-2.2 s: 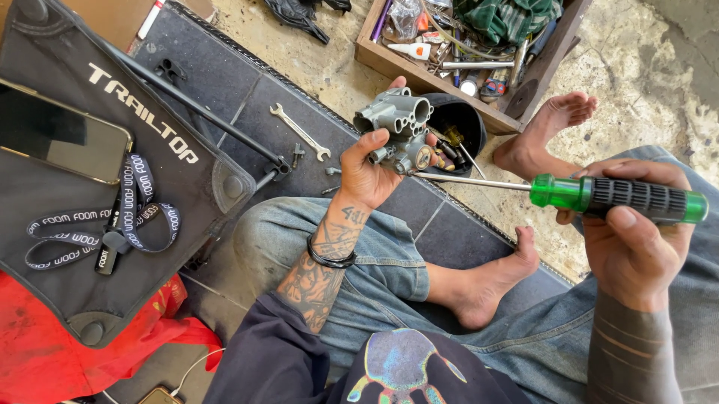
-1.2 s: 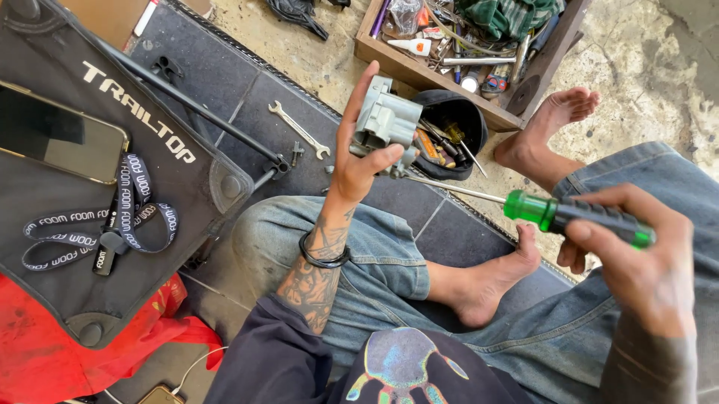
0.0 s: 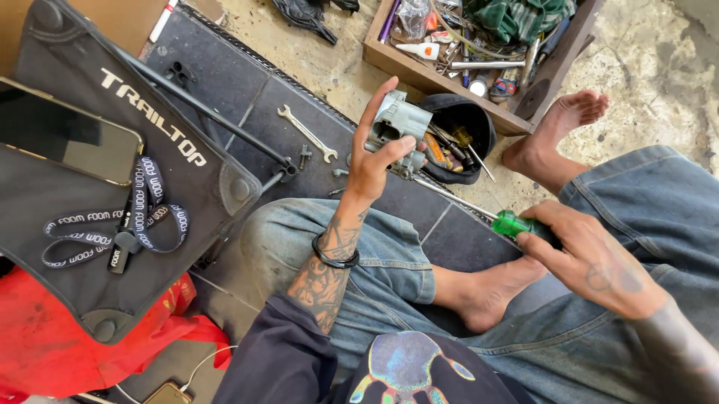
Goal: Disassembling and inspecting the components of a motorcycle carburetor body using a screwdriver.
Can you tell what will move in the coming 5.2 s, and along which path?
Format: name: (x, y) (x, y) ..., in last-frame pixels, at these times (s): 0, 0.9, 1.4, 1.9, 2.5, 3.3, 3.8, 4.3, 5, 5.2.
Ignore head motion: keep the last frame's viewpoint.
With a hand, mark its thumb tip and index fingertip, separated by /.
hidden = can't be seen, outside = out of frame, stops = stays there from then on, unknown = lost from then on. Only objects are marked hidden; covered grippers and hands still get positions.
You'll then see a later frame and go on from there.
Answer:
green-handled screwdriver: (503, 222) (487, 223) (489, 227) (487, 224) (480, 224) (470, 218) (463, 216) (435, 223) (418, 222) (413, 235)
grey metal carburetor body: (400, 122) (397, 119) (404, 122) (402, 119) (400, 120) (403, 120) (401, 121) (385, 116) (408, 129) (408, 131)
carburetor cover with yellow float: (410, 162) (405, 159) (410, 161) (409, 160) (406, 161) (408, 162) (407, 163) (397, 154) (414, 169) (414, 170)
left hand: (406, 145)/(395, 78) (406, 139)/(394, 78) (414, 135)/(395, 78) (416, 136)/(395, 78) (418, 137)/(394, 76) (418, 138)/(395, 78) (425, 141)/(398, 78) (399, 126)/(375, 75) (421, 144)/(400, 85) (422, 145)/(402, 86)
right hand: (525, 241)/(527, 223) (493, 240)/(508, 228) (480, 242)/(500, 221) (476, 235)/(493, 221) (469, 231)/(480, 216) (463, 224)/(467, 215) (455, 222)/(454, 211) (425, 233)/(435, 216) (427, 219)/(427, 211) (424, 233)/(423, 226)

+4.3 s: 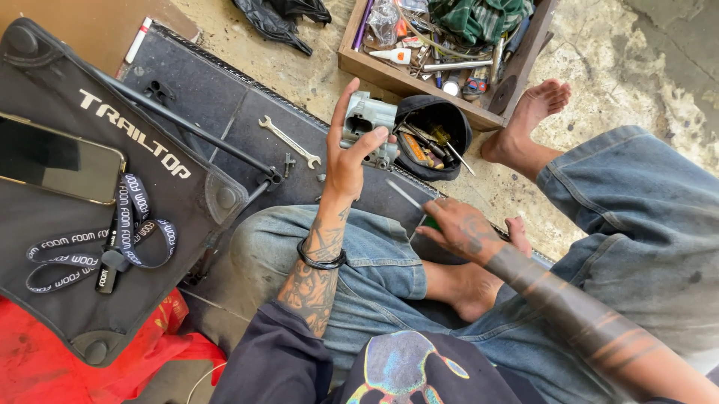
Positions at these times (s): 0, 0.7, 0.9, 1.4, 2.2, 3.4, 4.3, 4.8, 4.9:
green-handled screwdriver: (429, 220) (413, 220) (409, 233) stops
grey metal carburetor body: (368, 119) (391, 129) (391, 131) (398, 133) (414, 144) stops
carburetor cover with yellow float: (383, 154) (401, 167) (401, 168) (407, 171) hidden hidden hidden hidden hidden
left hand: (382, 127)/(355, 81) (404, 142)/(380, 89) (406, 143)/(381, 90) (419, 148)/(393, 93) (439, 175)/(406, 99) (442, 173)/(418, 101) (439, 168)/(413, 97) stops
right hand: (420, 230)/(428, 213) (420, 216)/(420, 209) (419, 230)/(417, 224) (419, 200)/(413, 206) (429, 188)/(411, 197) (428, 188)/(418, 197) (425, 190)/(419, 193) (426, 194)/(420, 191) (430, 190)/(418, 192)

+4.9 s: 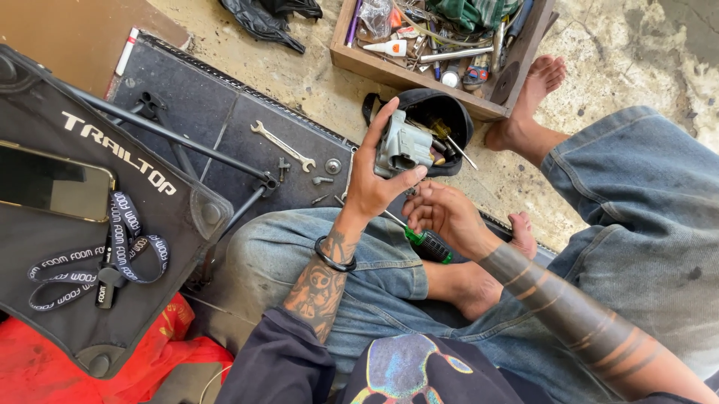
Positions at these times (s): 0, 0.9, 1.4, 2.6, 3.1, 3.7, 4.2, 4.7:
grey metal carburetor body: (403, 146) (401, 145) (389, 135) (325, 118) (357, 129) (324, 126) (290, 121) (279, 138)
carburetor cover with yellow float: hidden hidden (400, 173) (343, 152) (373, 170) (456, 189) (473, 218) (481, 229)
small dark screw: hidden hidden (416, 188) hidden hidden hidden (325, 206) (325, 206)
left hand: (429, 172)/(399, 100) (427, 170)/(397, 100) (407, 153)/(378, 94) (316, 129)/(316, 83) (355, 133)/(349, 95) (347, 136)/(303, 85) (317, 135)/(262, 104) (304, 155)/(251, 118)
right hand: (424, 191)/(412, 193) (421, 189)/(415, 194) (420, 192)/(421, 188) (363, 176)/(369, 124) (382, 182)/(382, 159) (470, 215)/(483, 178) (491, 243)/(504, 208) (492, 247)/(507, 214)

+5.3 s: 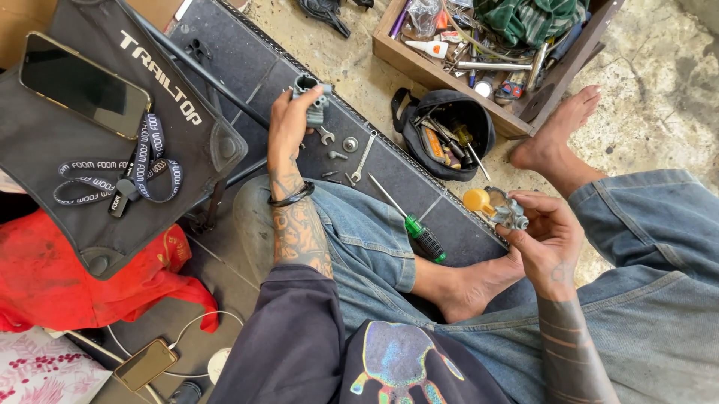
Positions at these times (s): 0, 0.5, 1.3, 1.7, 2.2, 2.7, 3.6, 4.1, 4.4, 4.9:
grey metal carburetor body: (311, 97) (293, 95) (280, 95) (277, 89) (275, 92) (276, 90) stops
carburetor cover with yellow float: (497, 206) (495, 200) (494, 190) (491, 186) (487, 183) (486, 179) (495, 166) (498, 166) (498, 167) (491, 187)
left hand: (324, 88)/(310, 95) (278, 75)/(287, 91) (243, 76)/(276, 93) (235, 80)/(274, 94) (250, 85)/(278, 99) (291, 73)/(271, 99) (490, 181)/(493, 155) (488, 182)/(493, 161) (491, 184)/(495, 161) (488, 206)/(493, 178)
right hand: (500, 226)/(521, 199) (498, 221)/(519, 195) (495, 211)/(514, 187) (492, 207)/(512, 184) (486, 203)/(506, 180) (486, 197)/(504, 176) (503, 185)/(511, 179) (507, 181)/(511, 173) (507, 183)/(513, 172) (499, 205)/(508, 190)

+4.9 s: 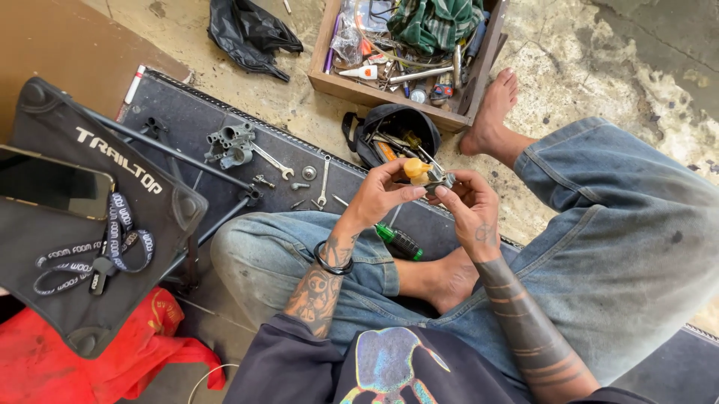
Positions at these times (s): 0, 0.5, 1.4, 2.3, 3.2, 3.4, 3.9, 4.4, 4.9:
carburetor cover with yellow float: (427, 177) (432, 232) (443, 353) (358, 367) (285, 118) (297, 131) (307, 133) (339, 140) (343, 140)
left hand: (426, 194)/(425, 169) (436, 266)/(429, 225) outside/(470, 331) (367, 394)/(371, 339) (296, 125)/(303, 115) (310, 131)/(309, 127) (318, 131)/(315, 128) (348, 147)/(347, 139) (353, 151)/(355, 141)
right hand: (441, 190)/(445, 175) (452, 242)/(455, 219) (470, 363)/(467, 338) (457, 392)/(449, 350) (379, 234)/(375, 211) (377, 234)/(378, 213) (377, 228)/(375, 210) (427, 152)/(432, 145) (426, 152)/(434, 156)

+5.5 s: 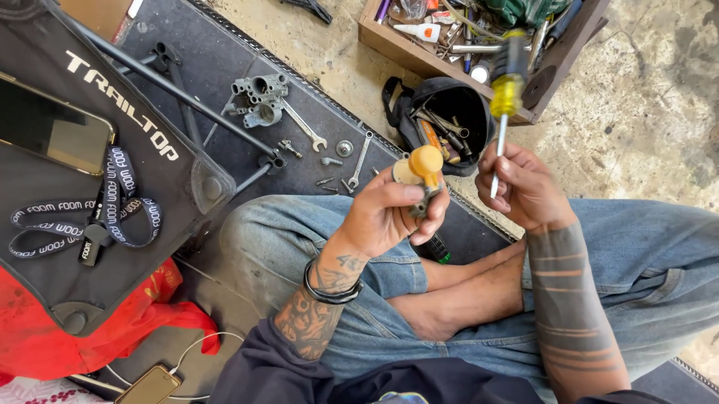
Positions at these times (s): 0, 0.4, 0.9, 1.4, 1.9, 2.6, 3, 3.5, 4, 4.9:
carburetor cover with yellow float: (420, 174) (412, 188) (446, 201) (453, 198) (455, 203) (458, 204) (459, 205) stops
yellow-handled flathead screwdriver: (506, 101) (613, 212) (615, 263) (610, 257) (612, 283) (609, 295) (609, 295) (611, 295) (610, 300) (608, 304)
left hand: (418, 190)/(440, 176) (394, 204)/(425, 197) (433, 217)/(457, 206) (467, 223)/(464, 189) (472, 225)/(465, 194) (491, 228)/(472, 198) (491, 231)/(469, 202) (491, 232)/(471, 204) (491, 234)/(470, 207) (491, 239)/(474, 207)
right hand: (498, 161)/(484, 164) (530, 230)/(522, 217) (516, 255)/(512, 239) (512, 236)/(518, 224) (508, 243)/(519, 233) (503, 245)/(510, 235) (505, 245)/(512, 236) (505, 248)/(511, 237) (509, 253)/(514, 242) (513, 258)/(517, 245)

